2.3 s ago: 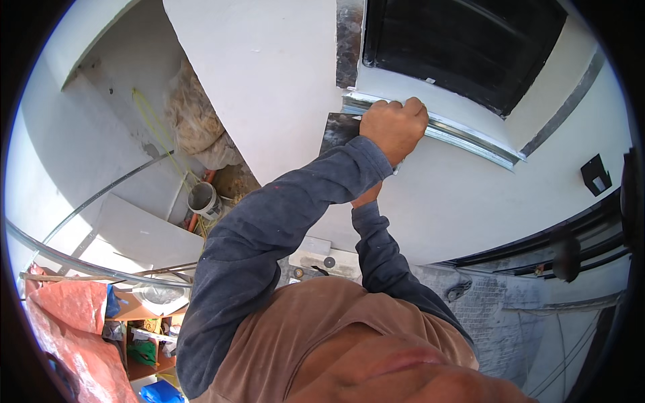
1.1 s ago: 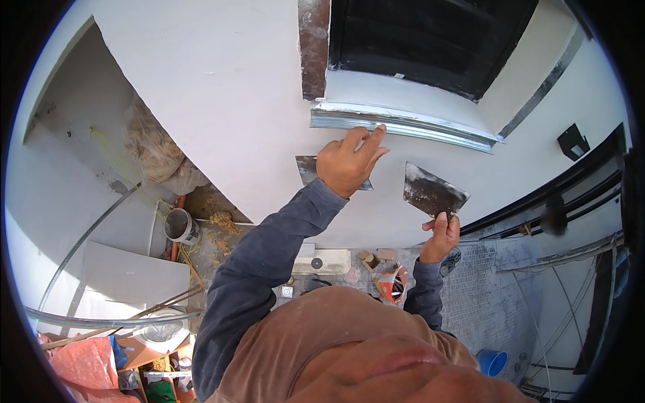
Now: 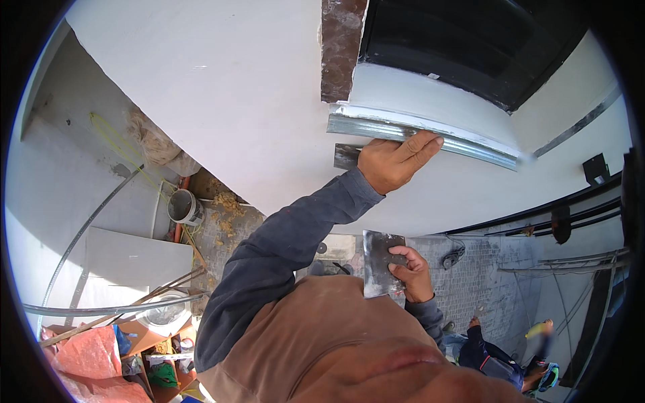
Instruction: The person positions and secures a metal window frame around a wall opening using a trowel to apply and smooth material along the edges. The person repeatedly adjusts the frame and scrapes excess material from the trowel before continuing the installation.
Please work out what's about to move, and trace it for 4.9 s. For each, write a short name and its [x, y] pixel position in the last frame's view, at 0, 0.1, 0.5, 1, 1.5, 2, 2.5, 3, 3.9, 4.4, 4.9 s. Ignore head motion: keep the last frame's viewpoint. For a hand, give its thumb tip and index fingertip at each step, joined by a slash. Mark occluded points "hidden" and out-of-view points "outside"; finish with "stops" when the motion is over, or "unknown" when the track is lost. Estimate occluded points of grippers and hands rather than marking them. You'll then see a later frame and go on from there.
metal scraper plate with a plaster blob: [383, 264] [383, 266] [408, 277] [394, 255] [448, 239] [449, 66] [486, 62] stops
dark metal scraper plate: [348, 156] [347, 157] [350, 155] [351, 155] [353, 156] [351, 157] [353, 161] [492, 172] [423, 64] [417, 66] [413, 64]
left hand: [416, 149]/[435, 141] [416, 149]/[435, 141] [423, 147]/[437, 141] [425, 145]/[438, 141] [421, 148]/[436, 143] [422, 148]/[437, 144] [419, 162]/[442, 157] [348, 135]/[342, 123] [347, 138]/[352, 135] stops
right hand: [390, 269]/[397, 239] [399, 276]/[392, 248] [416, 280]/[412, 272] [397, 269]/[397, 258] [460, 254]/[457, 235] [467, 81]/[472, 74] [400, 195]/[408, 186] [506, 205]/[501, 193] [459, 87]/[453, 75] [452, 84]/[445, 74] [449, 77]/[439, 70]

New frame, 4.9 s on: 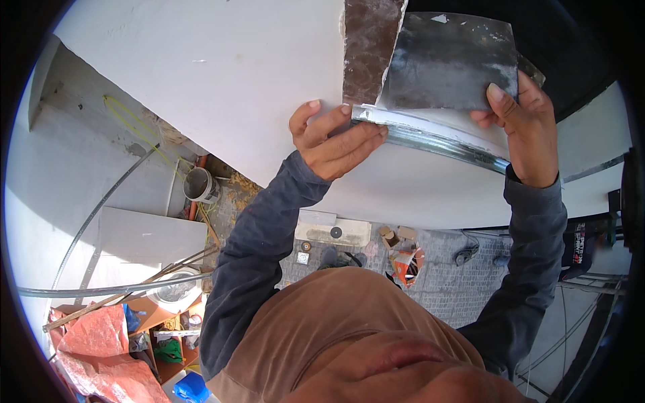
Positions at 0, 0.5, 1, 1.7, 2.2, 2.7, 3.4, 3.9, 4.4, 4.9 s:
dark metal scraper plate: [451, 62] [454, 64] [457, 65] [515, 95] [451, 175] [439, 165] [431, 160] [427, 161] [422, 160] [420, 159]
left hand: [371, 137]/[378, 134] [370, 137]/[378, 135] [370, 139]/[375, 135] [369, 138]/[372, 135] [364, 128]/[367, 125] [361, 126]/[363, 119] [357, 123]/[362, 127] stops
right hand: [493, 85]/[480, 72] [492, 86]/[479, 74] [495, 91]/[481, 75] [543, 148]/[535, 119] [433, 194]/[430, 183] [428, 178]/[425, 183] [426, 170]/[417, 175] [420, 172]/[411, 175] [415, 169]/[408, 173] [414, 170]/[405, 173]

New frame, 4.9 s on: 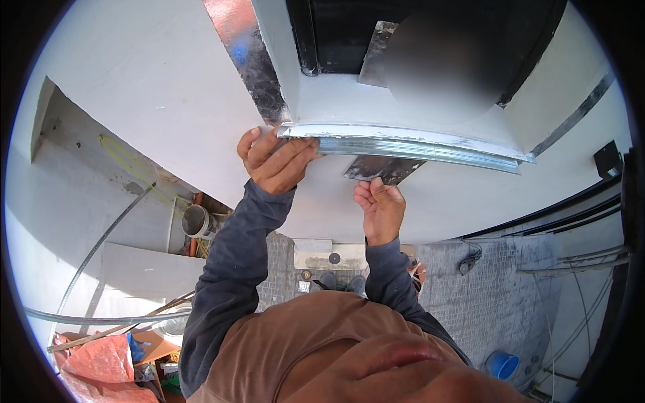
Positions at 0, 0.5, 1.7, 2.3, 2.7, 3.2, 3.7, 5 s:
dark metal scraper plate: [384, 168] [377, 168] [371, 169] [366, 169] [360, 167] [369, 168] [364, 167] [356, 169]
left hand: [309, 146]/[313, 146] [313, 147]/[317, 147] [310, 147]/[316, 149] [318, 147]/[325, 148] [320, 150]/[321, 148] [316, 150]/[317, 148] [315, 150]/[314, 143] [321, 153]/[316, 145]
right hand: [378, 180]/[372, 184] [373, 179]/[368, 185] [364, 179]/[360, 183] [357, 178]/[351, 182] [352, 178]/[345, 180] [373, 180]/[361, 185] [371, 177]/[365, 182] [351, 178]/[349, 194]

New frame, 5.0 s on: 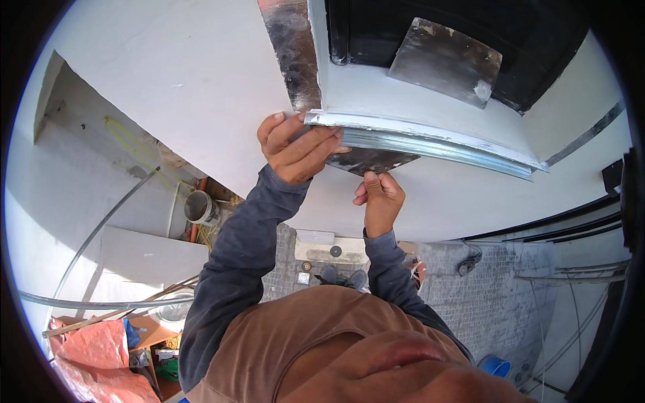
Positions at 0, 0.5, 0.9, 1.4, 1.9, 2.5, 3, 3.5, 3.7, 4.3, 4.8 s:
dark metal scraper plate: [372, 160] [373, 157] [371, 157] [370, 156] [370, 156] [360, 157] [358, 158] [364, 159] [364, 159] [365, 160] [362, 147]
right hand: [366, 169]/[363, 185] [366, 168]/[364, 183] [361, 167]/[360, 183] [361, 167]/[361, 183] [360, 167]/[361, 184] [355, 169]/[357, 186] [355, 167]/[355, 185] [364, 171]/[362, 188] [361, 170]/[360, 187] [356, 169]/[357, 187] [350, 162]/[348, 180]

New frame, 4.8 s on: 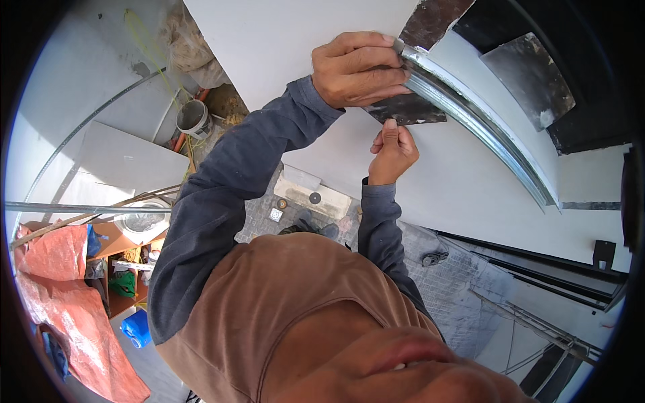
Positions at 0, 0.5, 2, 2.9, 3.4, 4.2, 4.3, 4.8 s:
dark metal scraper plate: [407, 109] [396, 99] [504, 185] [509, 187] [505, 187] [499, 178] stops
left hand: [397, 83]/[404, 73] [393, 65]/[394, 60] [426, 95]/[436, 68] [435, 106]/[443, 78] stops
right hand: [390, 118]/[380, 136] [382, 109]/[370, 130] [498, 200]/[496, 193] [505, 199]/[500, 197] [500, 195]/[492, 200] [491, 178]/[481, 179] stops

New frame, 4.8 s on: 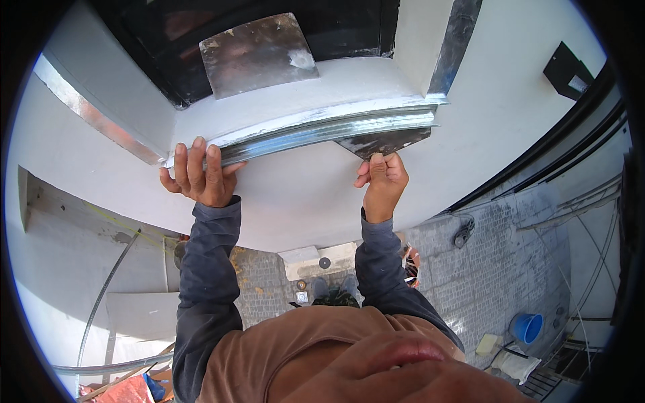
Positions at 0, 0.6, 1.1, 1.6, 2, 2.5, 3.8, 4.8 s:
dark metal scraper plate: [383, 142] [387, 151] [384, 152] [368, 153] [372, 153] [376, 153] [317, 163] [333, 209]
left hand: [243, 159]/[213, 145] [246, 160]/[215, 148] [245, 162]/[217, 148] [244, 163]/[215, 149] [244, 163]/[213, 149] [243, 164]/[214, 149] [240, 170]/[219, 150] [250, 182]/[230, 165]
right hand: [377, 153]/[370, 162] [394, 159]/[386, 162] [390, 160]/[385, 169] [372, 161]/[369, 170] [376, 160]/[374, 171] [383, 157]/[394, 148] [321, 169]/[360, 155] [349, 216]/[343, 194]

